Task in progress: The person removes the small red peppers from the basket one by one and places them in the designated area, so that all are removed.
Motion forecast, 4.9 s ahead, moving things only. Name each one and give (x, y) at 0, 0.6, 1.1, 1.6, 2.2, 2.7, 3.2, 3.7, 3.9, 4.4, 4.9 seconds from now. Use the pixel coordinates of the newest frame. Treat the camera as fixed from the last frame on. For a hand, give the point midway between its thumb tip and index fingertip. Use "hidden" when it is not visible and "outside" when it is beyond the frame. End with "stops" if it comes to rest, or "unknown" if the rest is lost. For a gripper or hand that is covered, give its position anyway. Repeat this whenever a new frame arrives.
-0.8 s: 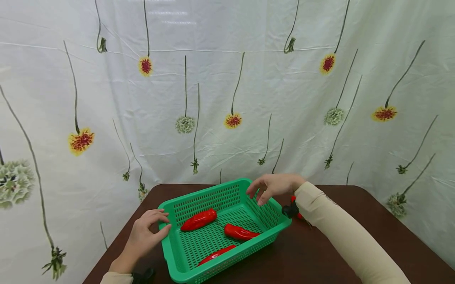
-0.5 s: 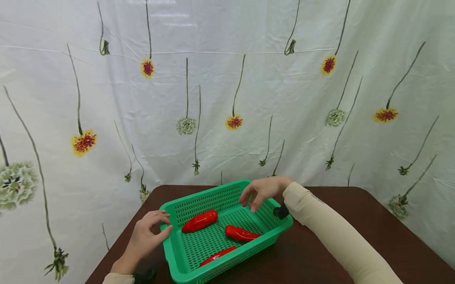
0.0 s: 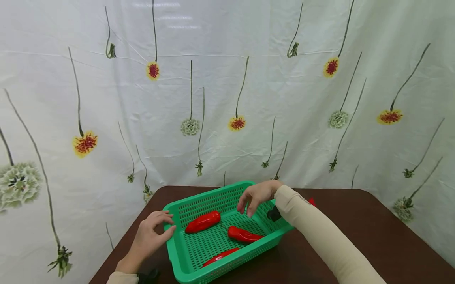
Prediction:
small red pepper: (244, 236) (244, 236) (244, 236) (244, 236) (245, 237) (245, 238) (243, 238) (237, 236) (234, 236) (229, 230) (226, 222)
right hand: (233, 213) (232, 218) (231, 226) (232, 230) (237, 235) (238, 236) (237, 235) (229, 233) (226, 234) (219, 228) (216, 220)

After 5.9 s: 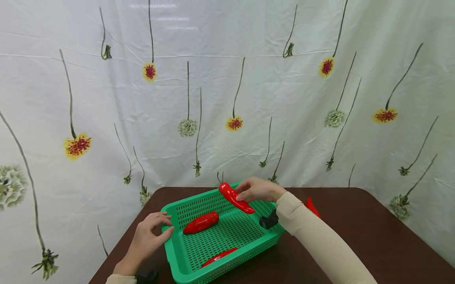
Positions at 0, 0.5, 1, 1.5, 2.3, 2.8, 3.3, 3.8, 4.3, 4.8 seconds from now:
small red pepper: (235, 199) (250, 194) (265, 190) (281, 191) (307, 192) (320, 198) (323, 204) (323, 211) stops
right hand: (225, 196) (239, 190) (253, 187) (269, 187) (297, 190) (310, 196) (315, 203) (315, 210) stops

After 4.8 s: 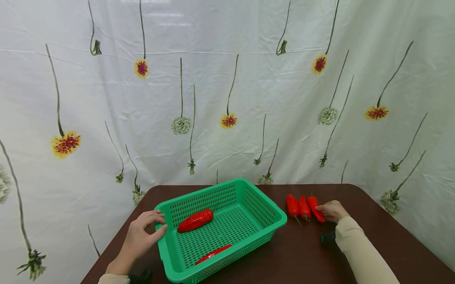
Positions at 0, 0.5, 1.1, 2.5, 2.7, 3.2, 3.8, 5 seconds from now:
right hand: (309, 208) (309, 205) (294, 188) (216, 203) (209, 213) (200, 234) (200, 251) (205, 256)

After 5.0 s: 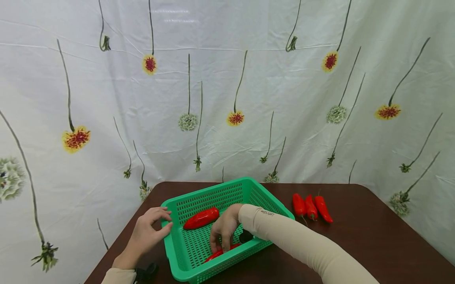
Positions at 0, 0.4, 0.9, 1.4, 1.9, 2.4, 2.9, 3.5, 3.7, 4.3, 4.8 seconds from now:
small red pepper: (222, 252) (224, 251) (222, 252) (221, 252) (218, 253) (215, 253) (212, 250) (210, 239) (210, 236) (213, 218) (217, 206)
right hand: (212, 253) (212, 254) (212, 253) (211, 253) (209, 252) (205, 249) (202, 244) (201, 234) (201, 230) (203, 212) (208, 199)

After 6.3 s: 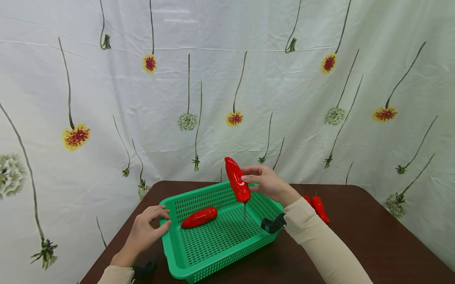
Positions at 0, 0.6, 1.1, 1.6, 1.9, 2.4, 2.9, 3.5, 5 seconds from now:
small red pepper: (237, 180) (247, 180) (259, 181) (272, 180) (276, 178) (284, 177) (297, 177) (307, 183) (323, 189)
right hand: (231, 175) (239, 176) (252, 177) (267, 176) (271, 174) (280, 173) (292, 174) (301, 179) (318, 186)

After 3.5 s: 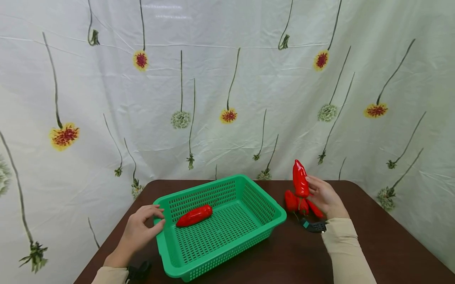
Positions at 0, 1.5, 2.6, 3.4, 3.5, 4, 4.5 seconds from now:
small red pepper: (301, 179) (317, 185) (323, 196) (324, 203) (323, 204) (322, 205) (321, 207)
right hand: (295, 175) (312, 183) (316, 192) (317, 199) stops

